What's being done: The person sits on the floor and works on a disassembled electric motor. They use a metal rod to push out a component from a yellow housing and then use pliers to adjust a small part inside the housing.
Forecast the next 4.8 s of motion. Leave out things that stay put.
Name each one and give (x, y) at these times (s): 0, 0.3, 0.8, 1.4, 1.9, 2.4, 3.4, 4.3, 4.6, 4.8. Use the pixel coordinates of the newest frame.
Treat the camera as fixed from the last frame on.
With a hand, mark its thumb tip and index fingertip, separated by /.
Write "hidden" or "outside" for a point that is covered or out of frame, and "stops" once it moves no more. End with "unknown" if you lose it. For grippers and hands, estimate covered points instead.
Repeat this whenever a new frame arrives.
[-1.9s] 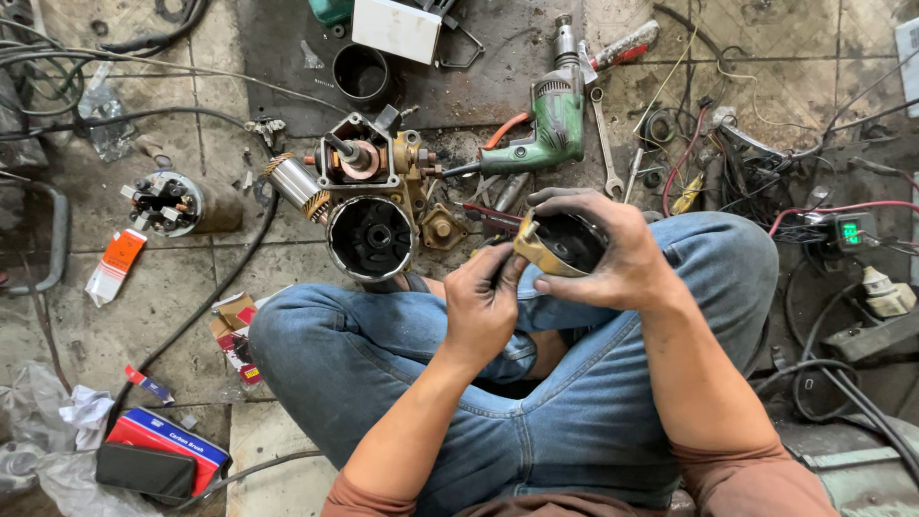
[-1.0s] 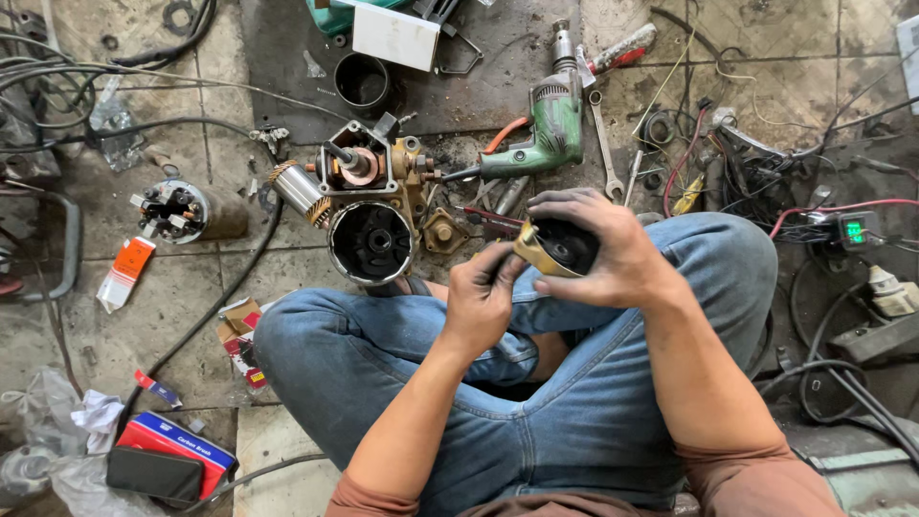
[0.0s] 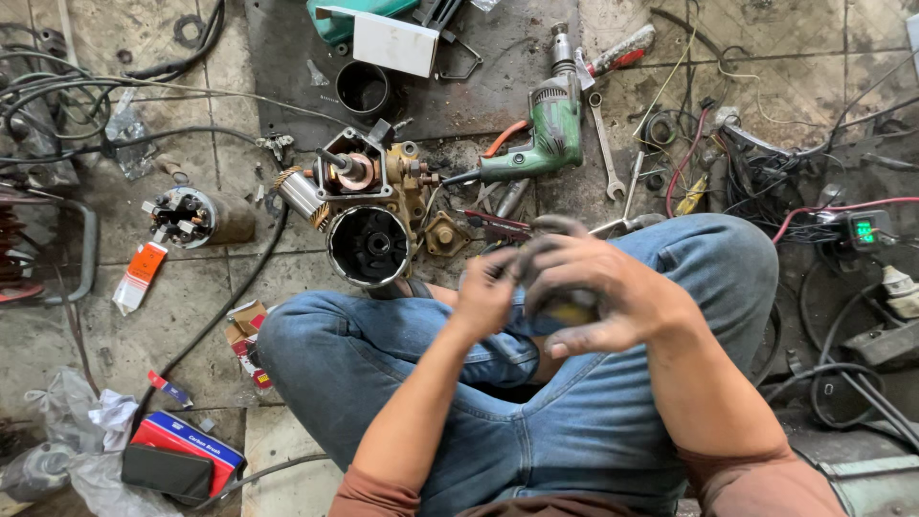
yellow motor end cap: (563, 294) (516, 219) (538, 260) (544, 272) (537, 274) (527, 243) (537, 211) (528, 277) (483, 258) (421, 199)
long metal bolt rod: (498, 273) (500, 269) (482, 261) (487, 267) (482, 263) (476, 259) (479, 242) (510, 372) (497, 338) (490, 277)
left hand: (522, 266)/(531, 261) (517, 268)/(525, 275) (507, 251)/(513, 253) (514, 257)/(524, 261) (537, 292)/(536, 295) (491, 242)/(492, 242) (482, 245)/(473, 235) (508, 315)/(512, 237) (482, 293)/(469, 212) (455, 243)/(377, 160)
right hand: (547, 349)/(527, 297) (552, 228)/(559, 205) (576, 307)/(532, 276) (583, 299)/(521, 267) (581, 218)/(511, 189) (535, 273)/(548, 185) (521, 234)/(535, 181) (556, 332)/(489, 231) (523, 294)/(496, 192) (512, 256)/(477, 250)

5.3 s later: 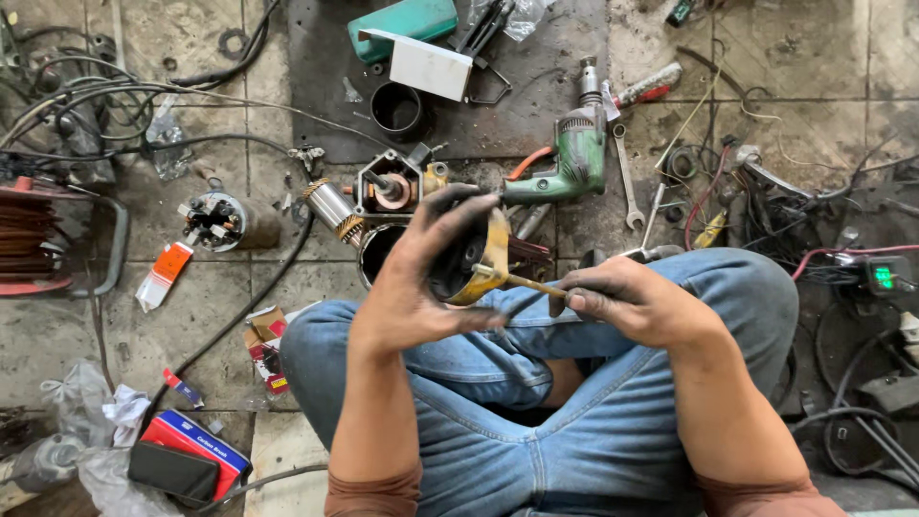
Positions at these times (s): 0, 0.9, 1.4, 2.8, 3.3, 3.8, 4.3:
yellow motor end cap: (468, 254) (474, 252) (490, 245) (509, 262) (505, 265) (506, 269) (503, 342)
long metal bolt rod: (549, 290) (543, 273) (562, 255) (568, 269) (566, 273) (568, 275) (561, 330)
left hand: (494, 318)/(482, 201) (514, 288)/(495, 201) (534, 276)/(499, 190) (555, 286)/(511, 211) (550, 288)/(509, 211) (548, 294)/(509, 214) (545, 358)/(503, 302)
right hand: (571, 303)/(560, 296) (536, 284)/(523, 253) (548, 259)/(558, 236) (555, 278)/(562, 256) (552, 283)/(560, 264) (548, 283)/(552, 265) (545, 334)/(534, 315)

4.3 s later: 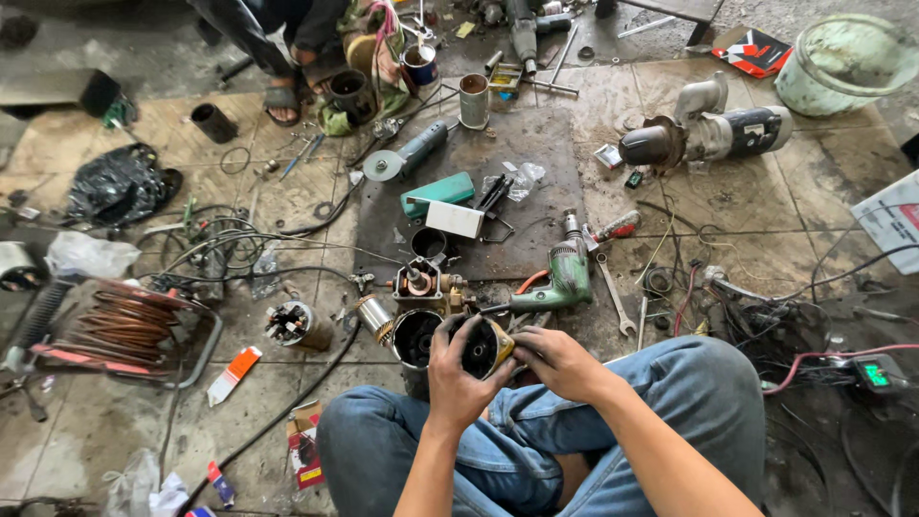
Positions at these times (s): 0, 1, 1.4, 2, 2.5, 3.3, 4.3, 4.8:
yellow motor end cap: (481, 348) (471, 366) (473, 367) (462, 368) (458, 365) (456, 363) (440, 361) (440, 362)
long metal bolt rod: (527, 352) (511, 362) (510, 360) (503, 368) (497, 362) (495, 356) (481, 358) (479, 359)
left hand: (511, 362)/(479, 318) (501, 373)/(472, 343) (503, 376)/(463, 336) (486, 375)/(459, 341) (484, 370)/(453, 338) (485, 361)/(449, 335) (469, 364)/(431, 337) (468, 366)/(427, 337)
right hand: (516, 355)/(507, 341) (503, 376)/(503, 363) (505, 371)/(513, 362) (496, 377)/(493, 364) (494, 370)/(493, 363) (485, 362)/(484, 350) (471, 360)/(467, 347) (471, 364)/(463, 348)

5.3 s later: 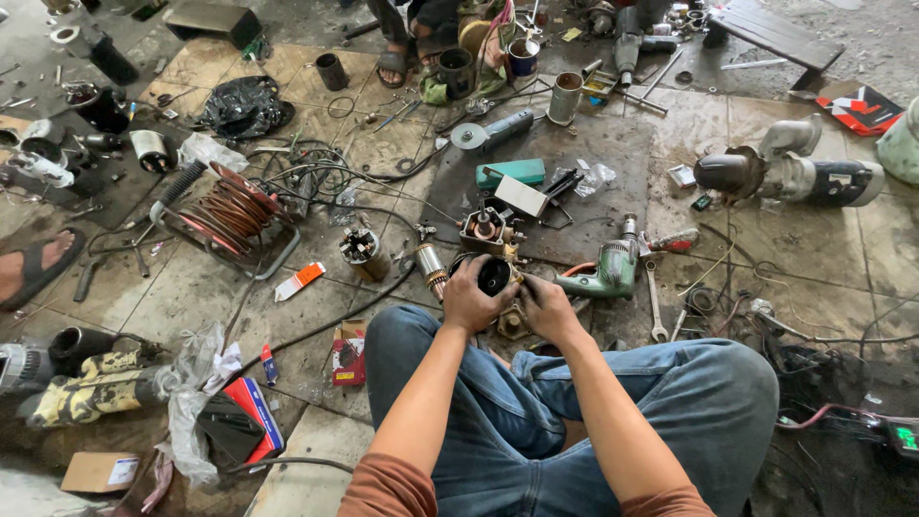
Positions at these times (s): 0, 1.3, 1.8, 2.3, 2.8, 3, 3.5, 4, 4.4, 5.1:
long metal bolt rod: (527, 287) (529, 285) (531, 284) (532, 285) (533, 285) (533, 289) (534, 344) (526, 335) (563, 254) (590, 250)
left hand: (518, 284)/(490, 255) (520, 285)/(492, 256) (522, 285)/(494, 255) (523, 285)/(494, 255) (522, 286)/(494, 256) (522, 285)/(494, 255) (522, 285)/(494, 255) (522, 283)/(494, 254) (519, 284)/(493, 256) (506, 249)/(511, 239)
right hand: (519, 289)/(516, 272) (522, 287)/(528, 277) (520, 288)/(526, 278) (523, 286)/(529, 278) (524, 286)/(530, 277) (521, 290)/(520, 278) (530, 295)/(527, 287) (523, 336)/(530, 328) (547, 261)/(563, 241) (509, 309)/(525, 238)

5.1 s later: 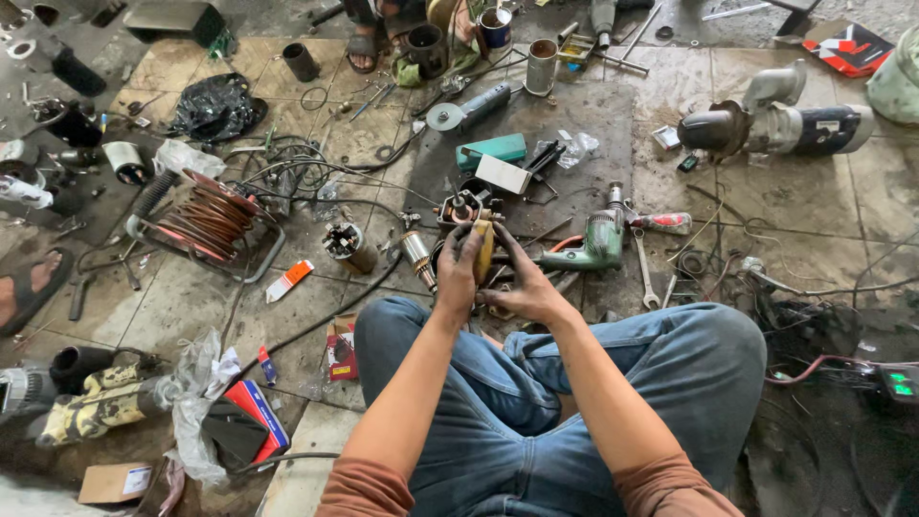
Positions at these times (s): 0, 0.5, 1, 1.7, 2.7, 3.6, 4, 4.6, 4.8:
yellow motor end cap: (480, 251) (500, 241) (498, 227) (513, 223) (524, 226) (525, 228) (525, 224) (476, 248) (474, 245)
left hand: (475, 235)/(481, 223) (467, 242)/(475, 235) (466, 243)/(473, 231) (474, 251)/(433, 203) (473, 246)/(436, 203) (473, 251)/(436, 204) (470, 251)/(435, 204) (489, 257)/(436, 203) (488, 250)/(437, 203)
right hand: (483, 295)/(493, 222) (496, 285)/(525, 208) (524, 233)/(520, 217) (553, 228)/(534, 212) (558, 252)/(543, 242) (565, 248)/(552, 231) (549, 243)/(542, 226) (492, 277)/(493, 246) (485, 274)/(494, 241)

